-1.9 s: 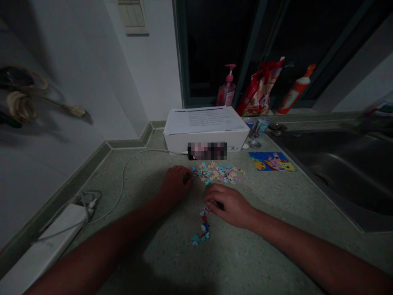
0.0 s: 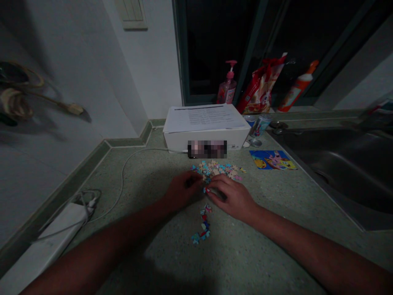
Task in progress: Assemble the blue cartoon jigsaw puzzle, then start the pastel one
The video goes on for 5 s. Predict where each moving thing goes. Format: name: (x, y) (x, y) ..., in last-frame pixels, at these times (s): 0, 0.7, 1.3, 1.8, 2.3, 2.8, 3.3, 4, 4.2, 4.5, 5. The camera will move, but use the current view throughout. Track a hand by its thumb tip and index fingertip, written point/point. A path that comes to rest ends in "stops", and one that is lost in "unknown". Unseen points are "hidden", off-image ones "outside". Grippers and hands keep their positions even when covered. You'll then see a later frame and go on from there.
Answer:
blue and red puzzle piece: (205, 191) (202, 199) (201, 206) stops
teal puzzle piece: hidden hidden hidden hidden hidden hidden (206, 185) (208, 190) (213, 179) (243, 161) (245, 164)
left hand: (199, 183)/(203, 180) (189, 176)/(193, 172) (191, 176)/(192, 175) (190, 176)/(192, 173) (191, 177)/(191, 176) (190, 178)/(191, 176) (200, 185)/(202, 184) (202, 188)/(202, 186) (198, 182)/(200, 181) stops
right hand: (210, 192)/(206, 191) (207, 199)/(203, 199) (205, 206)/(202, 207) (206, 205)/(202, 206) (207, 204)/(203, 205) (207, 202)/(203, 204) (212, 188)/(205, 184) (210, 191)/(206, 189) (219, 182)/(216, 179) (248, 164)/(246, 161) (248, 167)/(244, 165)

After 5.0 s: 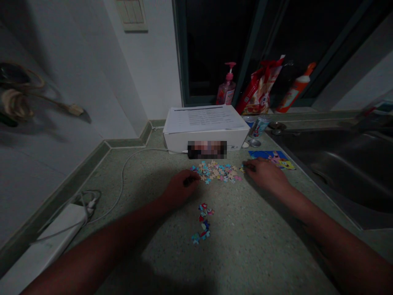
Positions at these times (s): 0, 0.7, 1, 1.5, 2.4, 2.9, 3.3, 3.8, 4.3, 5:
pink puzzle piece: (237, 177) (237, 177) (237, 177) (209, 192) (206, 186) (206, 186) (206, 185) (208, 185) (244, 159) (244, 160)
left hand: (196, 182)/(199, 180) (197, 182)/(199, 180) (197, 183)/(199, 181) (204, 193)/(209, 188) (203, 189)/(205, 187) (202, 189)/(204, 185) (202, 187)/(204, 185) (200, 188)/(203, 185) stops
right hand: (248, 167)/(244, 165) (242, 178)/(240, 179) (241, 179)/(241, 180) (212, 195)/(215, 194) (208, 188)/(208, 188) (208, 189)/(206, 187) (209, 188)/(205, 186) (211, 187)/(207, 185) (247, 160)/(246, 159) (236, 167)/(233, 165)

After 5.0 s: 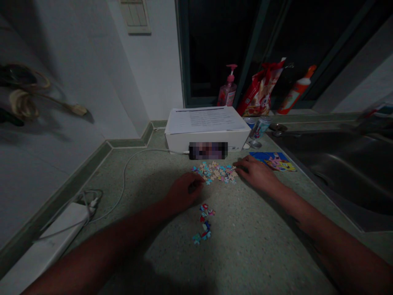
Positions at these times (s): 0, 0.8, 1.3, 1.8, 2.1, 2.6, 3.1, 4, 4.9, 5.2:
light blue puzzle piece: (234, 167) (210, 187) (208, 191) (207, 192) (207, 191) (208, 189) (209, 189) (253, 171) hidden hidden
left hand: (200, 186)/(204, 184) (203, 190)/(205, 187) (208, 195)/(207, 191) (208, 198)/(205, 193) (208, 196)/(205, 191) (205, 194)/(207, 190) (205, 194)/(206, 190) (203, 191)/(206, 188) stops
right hand: (237, 168)/(234, 166) (215, 189)/(214, 190) (214, 192)/(211, 194) (214, 193)/(209, 195) (213, 194)/(209, 193) (213, 192)/(210, 192) (213, 193)/(208, 187) (257, 172)/(257, 173) (236, 174)/(231, 171) (234, 175)/(231, 173)

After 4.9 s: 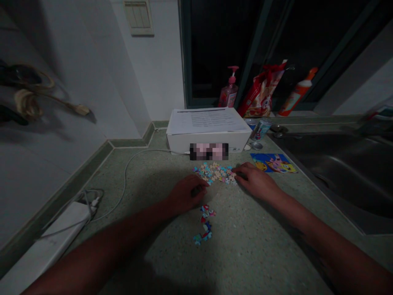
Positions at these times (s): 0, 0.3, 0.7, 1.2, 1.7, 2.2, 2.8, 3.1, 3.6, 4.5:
pale green and cream puzzle piece: (233, 175) (234, 175) (232, 171) (216, 183) (209, 189) (208, 191) (209, 196) (207, 201) (207, 205) (207, 205)
left hand: (204, 191)/(209, 190) (203, 191)/(208, 189) (204, 191)/(209, 190) (204, 193)/(209, 189) (206, 190)/(207, 193) (203, 191)/(206, 188) (200, 185)/(204, 179) stops
right hand: (237, 175)/(232, 172) (235, 176)/(232, 174) (234, 173)/(232, 170) (220, 187)/(216, 183) (212, 193)/(210, 193) (212, 194)/(208, 191) (215, 196)/(210, 195) (213, 201)/(209, 201) (221, 182)/(216, 181) (229, 170)/(229, 172)

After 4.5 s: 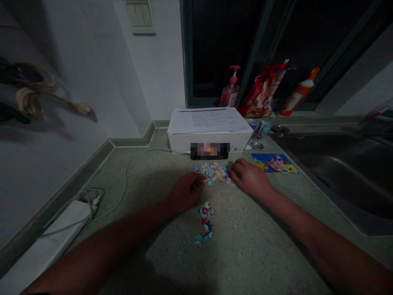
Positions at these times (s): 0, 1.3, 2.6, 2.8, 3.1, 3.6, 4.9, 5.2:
magenta and white puzzle piece: (228, 170) (210, 186) (211, 187) (211, 186) (237, 166) (246, 163) stops
left hand: (202, 185)/(205, 181) (205, 189)/(207, 187) (204, 191)/(208, 187) (205, 191)/(208, 186) (204, 190)/(209, 184) (202, 189)/(209, 185) (207, 194)/(213, 189) (206, 193)/(212, 191)
right hand: (230, 170)/(230, 172) (214, 188)/(211, 187) (214, 191)/(208, 184) (214, 190)/(209, 185) (239, 168)/(236, 166) (249, 164)/(250, 163) (212, 189)/(214, 188) (210, 191)/(213, 190)

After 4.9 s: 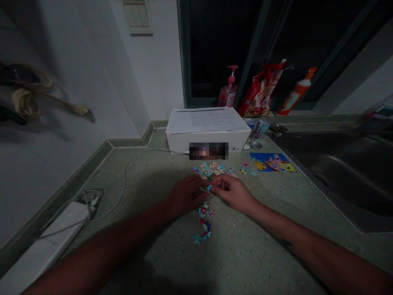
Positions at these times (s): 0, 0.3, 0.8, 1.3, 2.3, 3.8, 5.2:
bright blue puzzle piece: (209, 188) (208, 189) (208, 187) (208, 187) (211, 193) (210, 206) (210, 206)
pale peach puzzle piece: hidden hidden hidden hidden hidden (234, 174) (207, 190)
right hand: (210, 188)/(212, 187) (208, 190)/(212, 189) (210, 189)/(209, 187) (211, 189)/(209, 187) (216, 195)/(210, 194) (235, 175)/(235, 177) (210, 192)/(211, 191)

